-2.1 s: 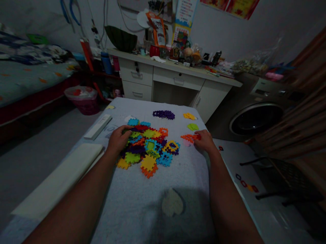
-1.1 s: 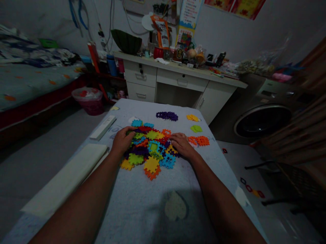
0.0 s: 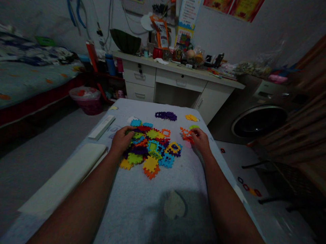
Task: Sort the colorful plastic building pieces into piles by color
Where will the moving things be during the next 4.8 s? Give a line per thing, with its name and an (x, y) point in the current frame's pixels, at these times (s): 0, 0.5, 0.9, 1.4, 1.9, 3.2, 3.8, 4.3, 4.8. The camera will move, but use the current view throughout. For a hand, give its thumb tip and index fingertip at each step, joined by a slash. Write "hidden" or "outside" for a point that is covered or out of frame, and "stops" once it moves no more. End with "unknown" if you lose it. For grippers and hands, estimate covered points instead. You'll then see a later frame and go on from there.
orange triangular piece: (185, 134) (196, 139) (193, 139) hidden hidden hidden hidden hidden hidden
orange square frame piece: (166, 133) (166, 133) (166, 133) (166, 133) (174, 134) hidden (203, 141) stops
yellow square with round hole: (175, 148) (175, 148) (175, 148) (175, 148) (175, 148) (175, 148) (176, 148) (175, 147) (175, 138)
right hand: (192, 133)/(190, 132) (198, 139)/(196, 139) (191, 140)/(192, 139) (177, 138)/(174, 133) (176, 139)/(171, 134) unknown

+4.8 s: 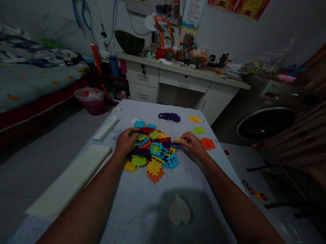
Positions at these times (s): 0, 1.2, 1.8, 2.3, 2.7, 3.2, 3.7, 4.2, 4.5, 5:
yellow square with round hole: (179, 140) hidden (196, 119) stops
purple square frame piece: (179, 151) (179, 151) (179, 151) (177, 145) (177, 141) (174, 120) stops

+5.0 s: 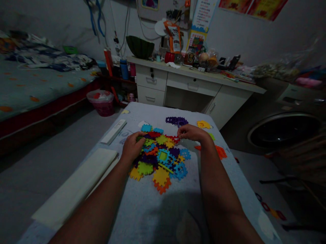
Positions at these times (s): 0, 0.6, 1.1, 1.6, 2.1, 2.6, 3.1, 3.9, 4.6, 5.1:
red triangular piece: (174, 140) (210, 150) (186, 153) (182, 151) stops
light blue square piece: (185, 154) (185, 154) (185, 154) (186, 153) (194, 149) (224, 166) (220, 174) (221, 172) (223, 176) (223, 176)
light blue window square: (180, 171) (180, 171) (180, 171) (180, 171) (180, 171) (180, 171) (180, 171) (180, 171) (181, 171) (199, 168)
right hand: (180, 138)/(179, 138) (211, 148)/(208, 149) (194, 152)/(190, 151) (190, 155)/(184, 150) (195, 151)/(194, 144) (229, 169)/(225, 167) (216, 180)/(219, 173) (217, 175)/(220, 168) (182, 177)/(181, 163) (201, 167)/(198, 159)

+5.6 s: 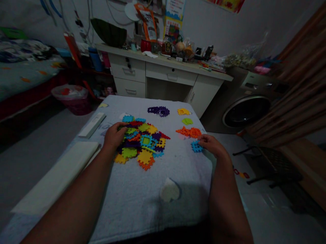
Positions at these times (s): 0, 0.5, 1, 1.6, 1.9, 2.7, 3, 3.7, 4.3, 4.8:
red triangular piece: (165, 136) (165, 136) (165, 136) (165, 136) (165, 136) (164, 136) (173, 136) (199, 161) (200, 165) (200, 164)
right hand: (199, 143)/(198, 141) (198, 145)/(196, 143) (175, 140)/(173, 140) (173, 140)/(171, 141) (173, 140)/(171, 141) (169, 140)/(165, 138) (177, 140)/(174, 139) (206, 163)/(201, 162) (201, 168)/(199, 164) (166, 151)/(163, 146)

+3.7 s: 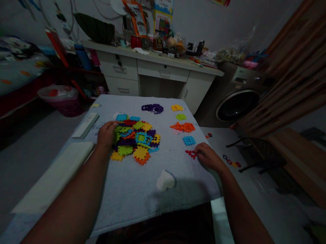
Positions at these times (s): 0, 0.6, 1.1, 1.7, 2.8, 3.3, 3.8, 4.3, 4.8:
yellow window square: (156, 139) (156, 139) (156, 139) (156, 138) (173, 113) (174, 106) stops
lime green solid square: (139, 125) (139, 125) (139, 125) (139, 125) (139, 125) (139, 125) (139, 125) (137, 125) (144, 119)
left hand: (116, 125)/(120, 123) (119, 129)/(120, 124) (119, 129)/(120, 124) (119, 128)/(120, 124) (121, 128)/(122, 123) (121, 128)/(121, 124) (120, 128)/(121, 124) (119, 125)/(122, 123) (120, 123)/(126, 120)
right hand: (198, 155)/(194, 154) (194, 159)/(192, 156) (161, 146)/(158, 141) (157, 141)/(156, 140) (176, 112)/(176, 113) (174, 107)/(174, 107) unknown

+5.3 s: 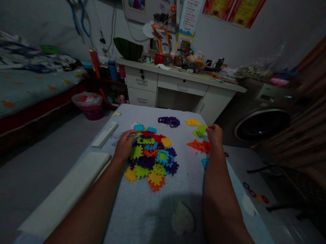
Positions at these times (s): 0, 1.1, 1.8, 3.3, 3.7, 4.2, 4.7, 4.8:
lime green solid square: (202, 129) (197, 136) stops
yellow solid tile: (166, 142) (166, 142) (166, 144) (198, 132) stops
red square piece: (159, 139) (159, 139) (159, 139) (159, 139) (159, 141) (161, 141) (165, 146) (166, 147)
left hand: (134, 138)/(138, 133) (136, 139)/(139, 134) (138, 136)/(141, 135) (140, 137)/(142, 136) (137, 136)/(138, 133) (139, 135)/(139, 132) (140, 130)/(134, 124) (143, 129)/(135, 123)
right hand: (207, 129)/(207, 128) (190, 130)/(187, 126) (171, 144)/(166, 140) (199, 134)/(197, 131) (163, 137)/(160, 134) (165, 136)/(160, 134) (167, 133)/(165, 131) (168, 134)/(166, 132)

